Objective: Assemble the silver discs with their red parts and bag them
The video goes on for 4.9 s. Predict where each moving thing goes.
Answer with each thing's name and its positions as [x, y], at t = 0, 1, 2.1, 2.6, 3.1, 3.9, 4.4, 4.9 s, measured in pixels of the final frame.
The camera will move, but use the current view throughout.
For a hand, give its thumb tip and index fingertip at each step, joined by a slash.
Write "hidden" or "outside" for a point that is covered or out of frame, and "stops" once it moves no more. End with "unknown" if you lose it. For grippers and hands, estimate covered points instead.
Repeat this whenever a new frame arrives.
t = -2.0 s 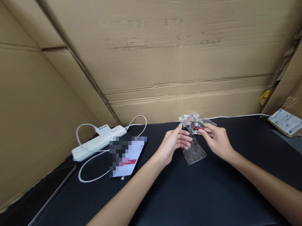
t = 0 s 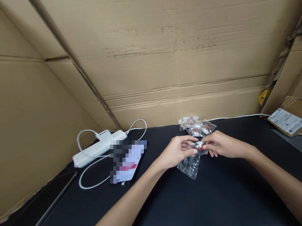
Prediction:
clear plastic bag: [190, 164] [197, 160] [195, 147] [198, 148] [196, 149] [199, 152] [200, 154] [198, 154]
silver disc set with red loops: [199, 147] [200, 146] [196, 145] [201, 149] [197, 150] [200, 152] [201, 155] [198, 156]
left hand: [199, 152]/[200, 142] [203, 149]/[203, 142] [193, 138]/[192, 138] [192, 135]/[192, 133] [191, 136]/[190, 138] [195, 139]/[195, 145] [195, 142]/[195, 150] [192, 144]/[192, 151]
right hand: [202, 147]/[205, 154] [201, 147]/[200, 147] [199, 135]/[200, 134] [202, 132]/[201, 131] [203, 133]/[204, 140] [197, 137]/[197, 142] [197, 142]/[198, 145] [199, 141]/[198, 143]

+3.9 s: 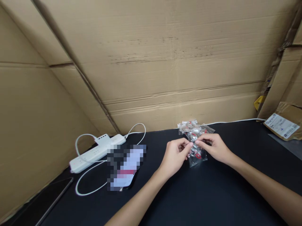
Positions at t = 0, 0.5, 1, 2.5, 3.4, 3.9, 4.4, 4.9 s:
clear plastic bag: [197, 156] [198, 159] [195, 159] [229, 127] stops
silver disc set with red loops: [198, 156] [199, 159] [196, 160] [235, 126] [230, 127] stops
clear plastic bag: [206, 131] [206, 131] [206, 131] [206, 131] [206, 131] [207, 135] [192, 146] [193, 145]
silver disc: hidden hidden hidden [204, 133] [204, 133] [206, 135] [190, 145] [188, 145]
left hand: [194, 143]/[193, 149] [194, 146]/[194, 154] [191, 148]/[190, 155] [190, 141]/[191, 144] [191, 145]/[193, 147] [191, 145]/[192, 147] [196, 146]/[192, 136] [196, 145]/[192, 142]
right hand: [196, 141]/[196, 146] [195, 146]/[196, 149] [197, 145]/[197, 147] [228, 126]/[233, 124] [210, 135]/[210, 136] [213, 133]/[213, 134] [198, 137]/[197, 139] [203, 130]/[205, 132]

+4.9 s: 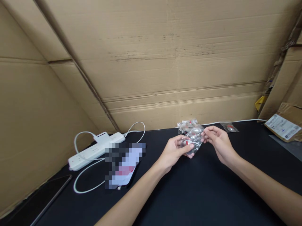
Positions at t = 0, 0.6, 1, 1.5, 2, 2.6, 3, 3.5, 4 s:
clear plastic bag: [193, 145] [189, 143] [188, 141] [182, 139] [185, 146] [191, 155] stops
silver disc: [188, 144] [183, 141] [188, 143] [192, 142] [203, 130] [194, 136] [193, 136] [183, 137] [190, 138]
red ribbon loop: hidden hidden hidden hidden hidden hidden hidden [183, 137] [191, 139]
left hand: [196, 145]/[192, 142] [192, 142]/[186, 137] [186, 134]/[186, 134] [186, 135]/[182, 130] [185, 141]/[180, 135] [192, 141]/[196, 136] [193, 141]/[195, 139] [187, 136]/[186, 136] [196, 143]/[196, 136]
right hand: [204, 129]/[205, 132] [196, 139]/[194, 138] [194, 139]/[192, 143] [193, 144]/[192, 143] [203, 131]/[204, 132] [198, 136]/[198, 140] [193, 142]/[192, 145] [215, 139]/[208, 139] [199, 141]/[192, 140]

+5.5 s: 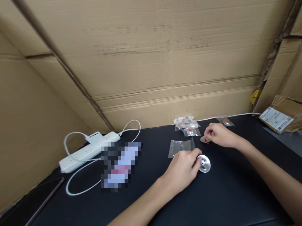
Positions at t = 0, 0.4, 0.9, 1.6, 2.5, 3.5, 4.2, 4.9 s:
silver disc: [204, 164] [204, 164] [204, 163] [204, 163] [204, 163] [205, 163] [187, 142] [187, 138]
silver disc: [205, 139] [204, 139] [202, 135] [189, 143] [189, 140] [202, 145] stops
red ribbon loop: hidden hidden hidden hidden hidden hidden [200, 131] [195, 136]
red ribbon loop: [207, 139] [206, 136] [206, 132] [194, 141] [201, 142] hidden [200, 141] hidden
left hand: [199, 159]/[204, 157] [200, 157]/[201, 160] [196, 150]/[197, 147] [203, 151]/[196, 140] [198, 147]/[194, 129] [204, 163]/[198, 163] [191, 138]/[185, 143] [187, 133]/[189, 136]
right hand: [207, 134]/[206, 138] [205, 139]/[205, 140] [203, 135]/[206, 137] [193, 144]/[196, 144] [192, 131]/[200, 142] [208, 133]/[205, 138] [200, 129]/[199, 129] [191, 140]/[189, 139]

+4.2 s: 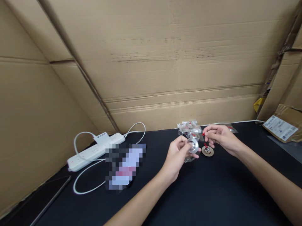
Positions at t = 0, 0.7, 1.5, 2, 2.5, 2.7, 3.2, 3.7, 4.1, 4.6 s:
silver disc: [193, 146] [192, 142] [194, 143] [195, 142] [194, 142] [191, 140] [191, 141] [192, 144] [198, 142] [196, 146]
red ribbon loop: [204, 136] [199, 141] [199, 145] [197, 143] [199, 143] [196, 142] [195, 143] [196, 147] [191, 145] [194, 150]
left hand: [196, 142]/[190, 147] [192, 137]/[194, 140] [196, 142]/[196, 138] [196, 141]/[194, 143] [195, 142]/[193, 141] [194, 142]/[192, 141] [193, 145]/[192, 146] [195, 146]/[192, 149] [191, 146]/[187, 151] [192, 149]/[189, 155]
right hand: [204, 134]/[204, 134] [195, 144]/[193, 143] [198, 146]/[193, 150] [196, 145]/[193, 147] [197, 143]/[193, 144] [195, 145]/[191, 141] [192, 150]/[190, 134] [194, 152]/[189, 139] [197, 148]/[195, 137] [198, 154]/[193, 142]

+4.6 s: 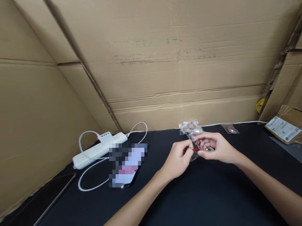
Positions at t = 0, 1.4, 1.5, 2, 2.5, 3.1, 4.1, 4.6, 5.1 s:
clear plastic bag: [194, 156] [188, 143] [188, 144] [174, 148] stops
silver disc: [197, 146] [206, 164] stops
silver disc: hidden [208, 151] [208, 151] [202, 140] [192, 142] [193, 141] [195, 142] stops
red ribbon loop: [195, 149] [204, 166] stops
red ribbon loop: hidden [209, 144] [208, 146] [203, 133] [198, 138] [195, 142] [200, 143] [200, 145] [195, 141]
left hand: [193, 149]/[190, 155] [188, 150]/[187, 150] [188, 149]/[187, 149] [196, 144]/[197, 144] [192, 140]/[193, 142] [195, 142]/[195, 140] [197, 147]/[198, 143] [197, 149]/[200, 143] [197, 148]/[196, 141]
right hand: [199, 154]/[194, 142] [208, 147]/[208, 149] [209, 147]/[208, 149] [202, 136]/[202, 135] [200, 138]/[197, 139] [197, 142]/[193, 142] [199, 143]/[196, 146] [199, 145]/[197, 148] [199, 144]/[194, 146]

